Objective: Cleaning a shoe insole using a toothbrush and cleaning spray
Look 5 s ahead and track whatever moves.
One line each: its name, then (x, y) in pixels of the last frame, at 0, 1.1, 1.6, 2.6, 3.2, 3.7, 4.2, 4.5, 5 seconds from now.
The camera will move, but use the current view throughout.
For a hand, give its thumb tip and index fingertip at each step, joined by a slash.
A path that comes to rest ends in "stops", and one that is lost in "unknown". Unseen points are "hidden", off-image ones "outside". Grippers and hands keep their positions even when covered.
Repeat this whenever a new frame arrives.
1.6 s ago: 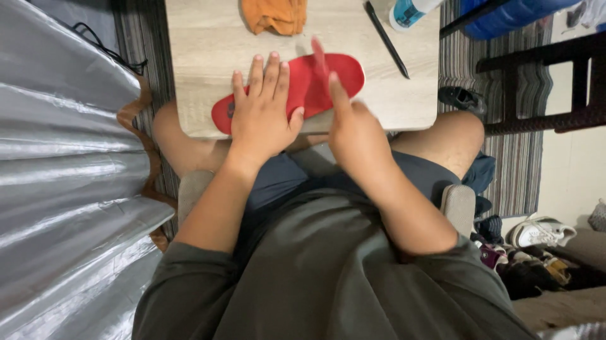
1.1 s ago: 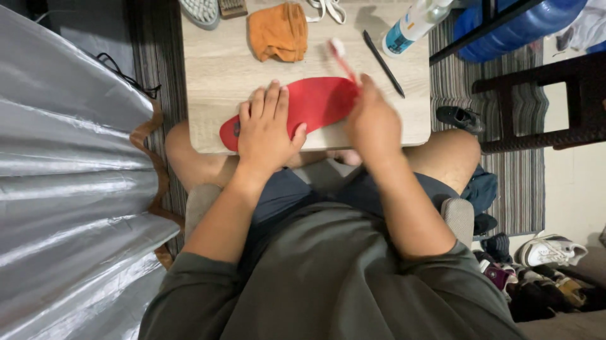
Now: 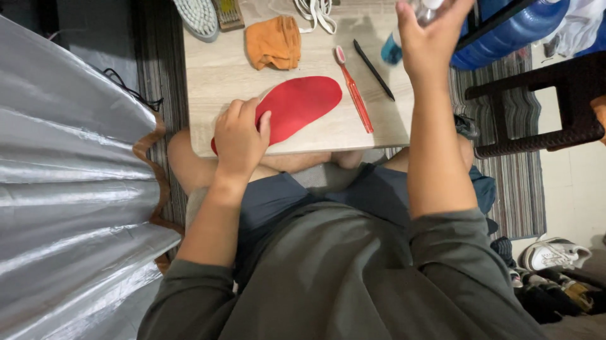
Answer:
red shoe insole: (279, 111) (293, 116) (294, 117) (294, 116) (291, 114) (288, 108) stops
spray bottle with blue label: (413, 26) (327, 168) (325, 160) (320, 151) (317, 153) (313, 153) (314, 153) (316, 155) (319, 157)
left hand: (266, 113)/(259, 100) (267, 111)/(274, 107) (269, 112)/(276, 108) (267, 113)/(275, 109) (264, 113)/(269, 106) (256, 111)/(262, 104) stops
right hand: (403, 2)/outside (294, 154)/(304, 130) (298, 156)/(308, 128) (299, 157)/(313, 135) (296, 161)/(311, 141) (290, 159)/(304, 137) (291, 157)/(306, 136) (288, 156)/(302, 126) (293, 152)/(306, 124)

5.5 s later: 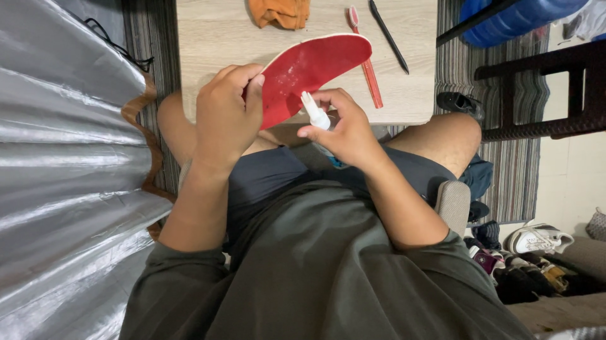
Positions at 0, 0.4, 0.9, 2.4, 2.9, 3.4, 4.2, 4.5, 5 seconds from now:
red toothbrush: (366, 62) (366, 62) (366, 62) (366, 62) (375, 56) (340, 94) (327, 97) (318, 84) (324, 103)
spray bottle with blue label: (326, 134) (326, 130) (331, 131) outside stops
left hand: (260, 77)/(265, 70) (265, 80)/(272, 74) (269, 82)/(276, 76) (306, 105)/(286, 63) (308, 119)/(286, 63) stops
right hand: (297, 131)/(312, 98) (297, 127)/(313, 98) (299, 129)/(316, 94) (426, 25)/(429, 22) (369, 83)/(370, 61) (358, 115)/(343, 95) (340, 138)/(329, 102) (323, 126)/(319, 88) (340, 144)/(324, 108)

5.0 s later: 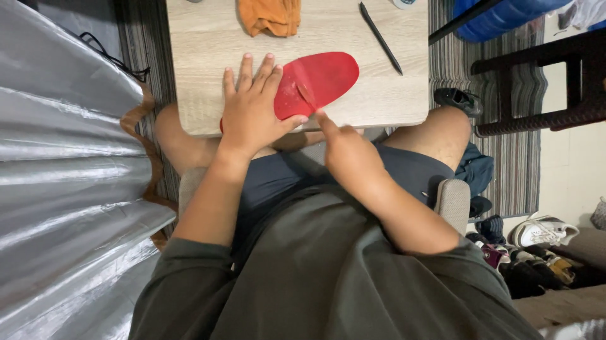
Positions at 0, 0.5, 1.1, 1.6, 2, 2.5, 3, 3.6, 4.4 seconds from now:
red toothbrush: (317, 111) (330, 129) (333, 130) (321, 105) (305, 90) (320, 115) (328, 130) (320, 115) (335, 131)
left hand: (307, 120)/(279, 69) (305, 121)/(280, 70) (306, 122)/(279, 69) (306, 120)/(279, 69) (303, 119)/(280, 69) (305, 120)/(279, 68) (303, 127)/(280, 72) (302, 132)/(280, 71) (314, 131)/(304, 67)
right hand: (337, 147)/(320, 112) (349, 161)/(332, 129) (351, 165)/(338, 129) (340, 140)/(322, 103) (311, 133)/(306, 88) (337, 150)/(322, 112) (346, 161)/(333, 134) (333, 156)/(325, 118) (344, 162)/(337, 137)

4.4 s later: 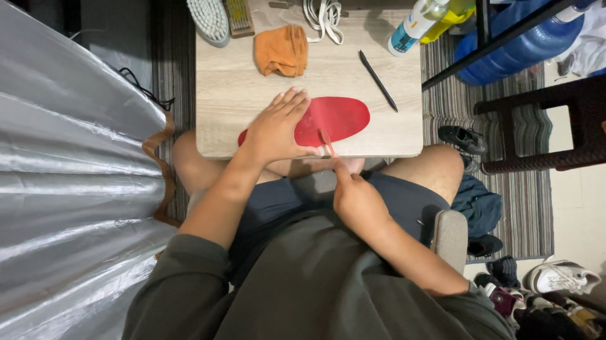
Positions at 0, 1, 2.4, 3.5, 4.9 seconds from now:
red toothbrush: (335, 159) (323, 116) (324, 121) (325, 126) (334, 153)
left hand: (316, 158)/(309, 102) (314, 148)/(292, 100) stops
right hand: (343, 187)/(337, 164) (319, 159)/(325, 117) (327, 149)/(326, 120) (333, 155)/(328, 125) (340, 179)/(336, 156)

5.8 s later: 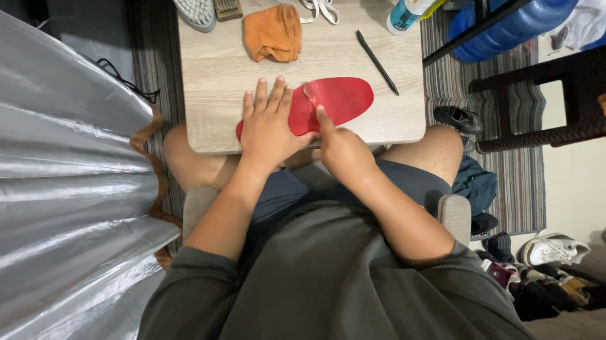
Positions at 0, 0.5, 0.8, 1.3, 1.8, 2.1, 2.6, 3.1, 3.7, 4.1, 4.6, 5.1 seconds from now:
red toothbrush: (321, 111) (325, 139) (314, 107) (324, 128) (328, 138) (313, 106) (323, 132) (323, 141) (325, 131) (318, 100) (334, 129) (339, 132)
right hand: (324, 142)/(320, 109) (337, 172)/(328, 139) (319, 136)/(313, 103) (333, 154)/(325, 126) (340, 169)/(329, 140) (319, 145)/(315, 104) (332, 158)/(325, 127) (335, 174)/(326, 142) (336, 158)/(328, 130) (320, 131)/(320, 97) (342, 158)/(336, 127) (349, 164)/(342, 131)

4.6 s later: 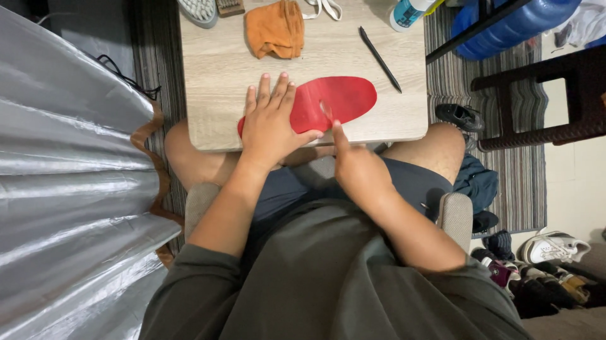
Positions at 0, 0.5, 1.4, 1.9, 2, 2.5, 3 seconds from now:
red toothbrush: (336, 127) (342, 129) (342, 134) (340, 133) (341, 141) (331, 118) (331, 107)
right hand: (344, 156)/(338, 124) (351, 162)/(345, 128) (348, 164)/(343, 132) (346, 162)/(342, 133) (350, 166)/(344, 141) (340, 149)/(332, 118) (340, 139)/(334, 106)

